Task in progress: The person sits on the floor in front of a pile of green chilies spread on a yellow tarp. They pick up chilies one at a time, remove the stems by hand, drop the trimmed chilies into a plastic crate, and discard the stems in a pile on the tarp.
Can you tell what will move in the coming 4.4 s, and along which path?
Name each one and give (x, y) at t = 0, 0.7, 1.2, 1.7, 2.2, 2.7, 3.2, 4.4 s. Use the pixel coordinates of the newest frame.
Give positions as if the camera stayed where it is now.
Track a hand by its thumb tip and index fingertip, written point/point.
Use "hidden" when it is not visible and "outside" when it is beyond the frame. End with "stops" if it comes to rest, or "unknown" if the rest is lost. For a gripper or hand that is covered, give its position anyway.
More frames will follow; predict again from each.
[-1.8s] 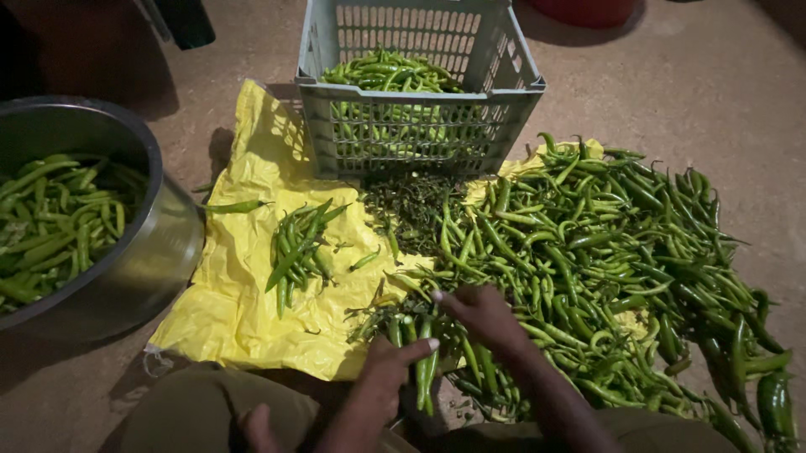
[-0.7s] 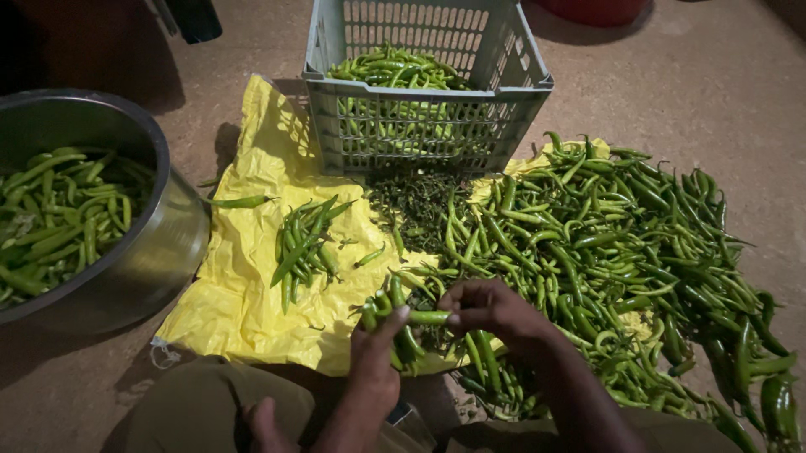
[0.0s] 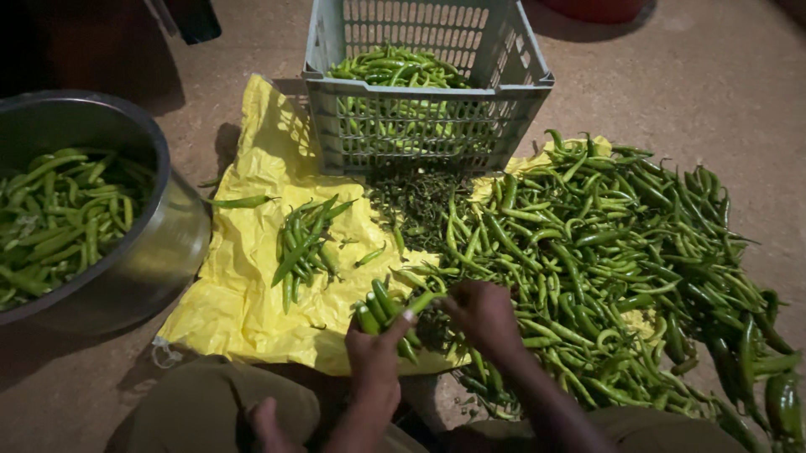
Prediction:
bunch of green chilies: (383, 315) (402, 325) (390, 319) (389, 332) (385, 326) (410, 332) (412, 334) (377, 321)
left hand: (404, 315)/(393, 309) (422, 324)/(410, 316) (409, 332)/(395, 319) (400, 322)/(394, 318) (398, 328)/(391, 325) (421, 330)/(411, 317) (431, 331)/(430, 332) (392, 333)/(390, 330)
right hand: (439, 302)/(448, 302) (432, 306)/(433, 316) (421, 324)/(431, 324) (437, 303)/(440, 305) (493, 286)/(463, 271) (440, 291)/(439, 297) (453, 295)/(454, 300) (415, 321)/(419, 319)

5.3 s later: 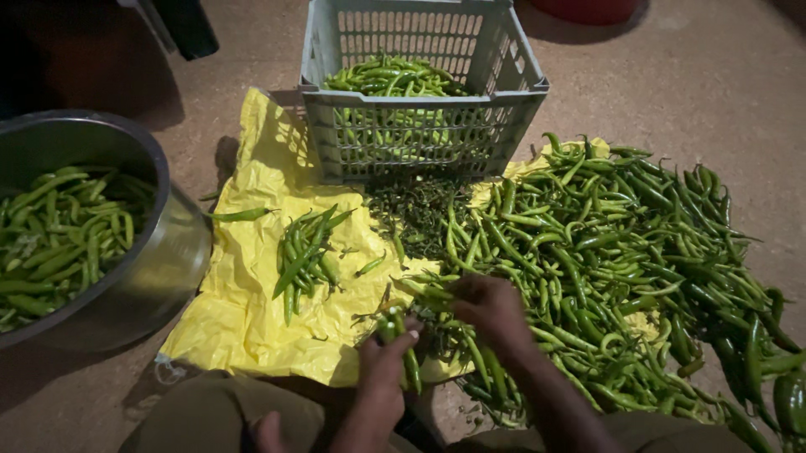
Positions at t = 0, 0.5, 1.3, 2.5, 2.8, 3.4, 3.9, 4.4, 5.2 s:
bunch of green chilies: (397, 337) (395, 334) (407, 334) (397, 324) (410, 321) (400, 322) (385, 320) (384, 325) hidden
short green chili piece: hidden (316, 265) (224, 285) stops
left hand: (415, 337)/(413, 324) (403, 336)/(401, 330) (431, 335)/(423, 330) (413, 336)/(408, 333) (422, 338)/(417, 321) (424, 332)/(414, 337) (409, 323)/(403, 325) (401, 329)/(394, 327) (409, 332)/(433, 320)
right hand: (446, 304)/(448, 292) (494, 279)/(476, 241) (444, 315)/(442, 318) (435, 313)/(440, 308) (435, 320)/(429, 304) (438, 327)/(444, 315) (432, 303)/(436, 309) (432, 278)/(425, 286) (428, 364)/(427, 334)

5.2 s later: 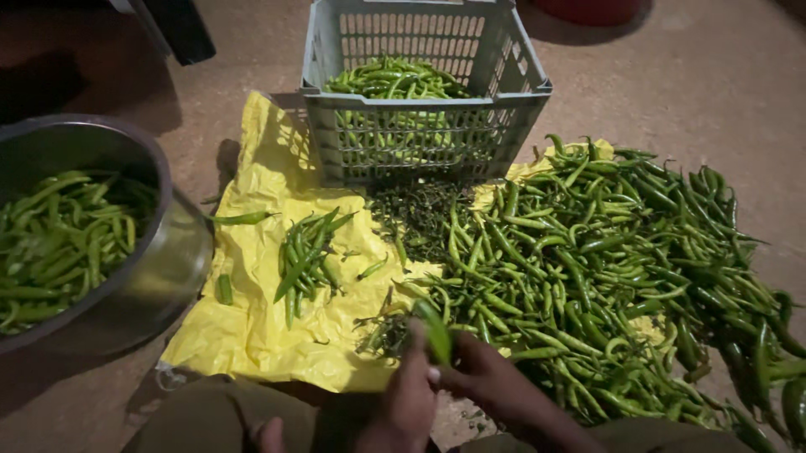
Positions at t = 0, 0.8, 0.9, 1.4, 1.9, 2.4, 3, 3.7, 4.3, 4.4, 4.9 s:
short green chili piece: (225, 289) (226, 274) (227, 272) (227, 262) hidden hidden hidden hidden hidden hidden hidden
thick green chili: (435, 331) (471, 311) (470, 312) (455, 312) (431, 317) (422, 339) (417, 327) (443, 336) (433, 324) (431, 322) (423, 313)
left hand: (411, 336)/(435, 324) (230, 290)/(222, 276) (234, 295)/(214, 289) (234, 266)/(213, 255) (332, 305)/(320, 283) (425, 345)/(423, 330) (414, 339)/(414, 320) (435, 349)/(438, 337) (423, 353)/(422, 345) (422, 347)/(420, 339) (427, 332)/(405, 304)
right hand: (430, 368)/(430, 339) (455, 324)/(447, 330) (454, 327)/(446, 330) (453, 343)/(443, 332) (440, 337)/(430, 326) (451, 344)/(446, 340) (455, 328)/(456, 308) (451, 344)/(447, 337) (438, 350)/(450, 343) (441, 348)/(451, 343) (454, 327)/(452, 307)

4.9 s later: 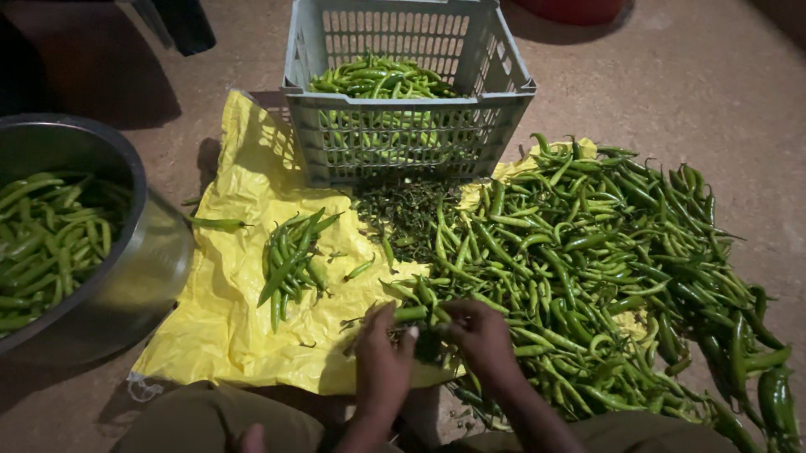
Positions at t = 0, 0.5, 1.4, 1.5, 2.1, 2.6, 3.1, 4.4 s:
thick green chili: (411, 313) (405, 314) (405, 314) (405, 314) (393, 308) (390, 312) (349, 289) (313, 303)
left hand: (414, 333)/(393, 305) (420, 336)/(418, 325) (405, 334)/(408, 334) (401, 333)/(404, 329) (385, 322)/(372, 317) (386, 329)/(372, 317) (357, 309)/(368, 302) (288, 299)/(306, 297)
right hand: (441, 327)/(440, 306) (453, 333)/(447, 332) (415, 336)/(421, 324) (414, 335)/(412, 330) (416, 331)/(417, 295) (423, 316)/(419, 305) (407, 316)/(412, 314) (396, 322)/(402, 323)

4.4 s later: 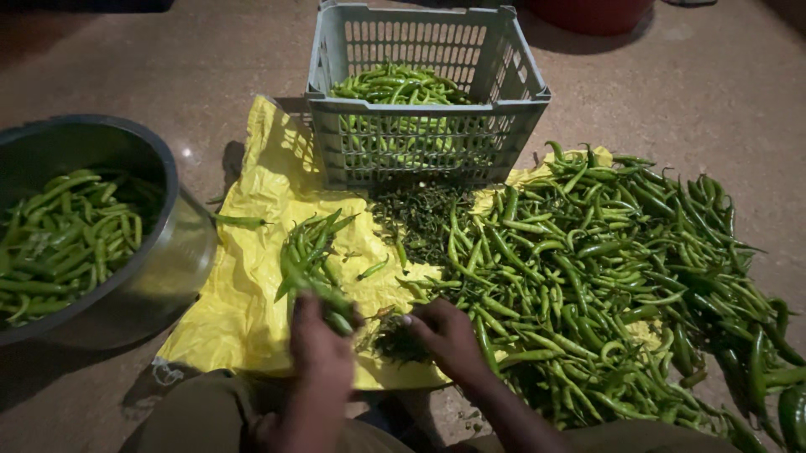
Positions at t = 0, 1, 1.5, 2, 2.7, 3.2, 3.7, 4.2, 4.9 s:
long green chili: hidden hidden hidden (420, 330) (417, 327) (422, 346) (433, 319) (421, 328) (404, 340)
left hand: (304, 295)/(321, 294) (373, 330)/(356, 313) (444, 354)/(437, 335) (406, 331)/(407, 321) (413, 333)/(401, 323) (419, 346)/(406, 350) (423, 342)/(423, 329) (425, 362)/(425, 375) (385, 326)/(403, 326)
right hand: (407, 321)/(413, 324) (582, 334)/(586, 319) (487, 364)/(496, 355) (464, 334)/(460, 344) (451, 327)/(447, 309) (436, 343)/(446, 340) (452, 328)/(443, 322) (436, 347)/(444, 339) (437, 349)/(425, 318)

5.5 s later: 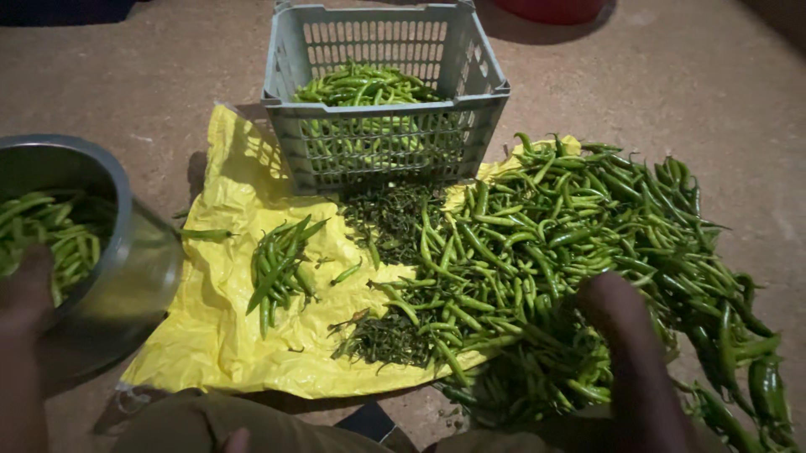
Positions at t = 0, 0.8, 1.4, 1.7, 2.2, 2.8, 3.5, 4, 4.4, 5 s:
curved green chili: hidden (398, 342) (418, 349) (419, 337) (396, 333) (401, 340) (407, 330) (409, 322) (418, 323) (413, 313)
left hand: outside/(27, 221) (408, 353)/(415, 333) (419, 351)/(420, 355) (409, 350)/(415, 361) (409, 334)/(407, 313) (404, 338)/(396, 334) (414, 347)/(405, 323) (393, 320)/(405, 331) (407, 329)/(414, 333) (392, 329)/(393, 317)
right hand: (570, 295)/(582, 289) (433, 350)/(425, 333) (427, 325)/(425, 329) (435, 304)/(444, 308) (420, 320)/(415, 331) (416, 333)/(422, 327) (415, 336)/(405, 321) (421, 325)/(416, 323) (430, 319)/(431, 322) (420, 324)/(419, 308)

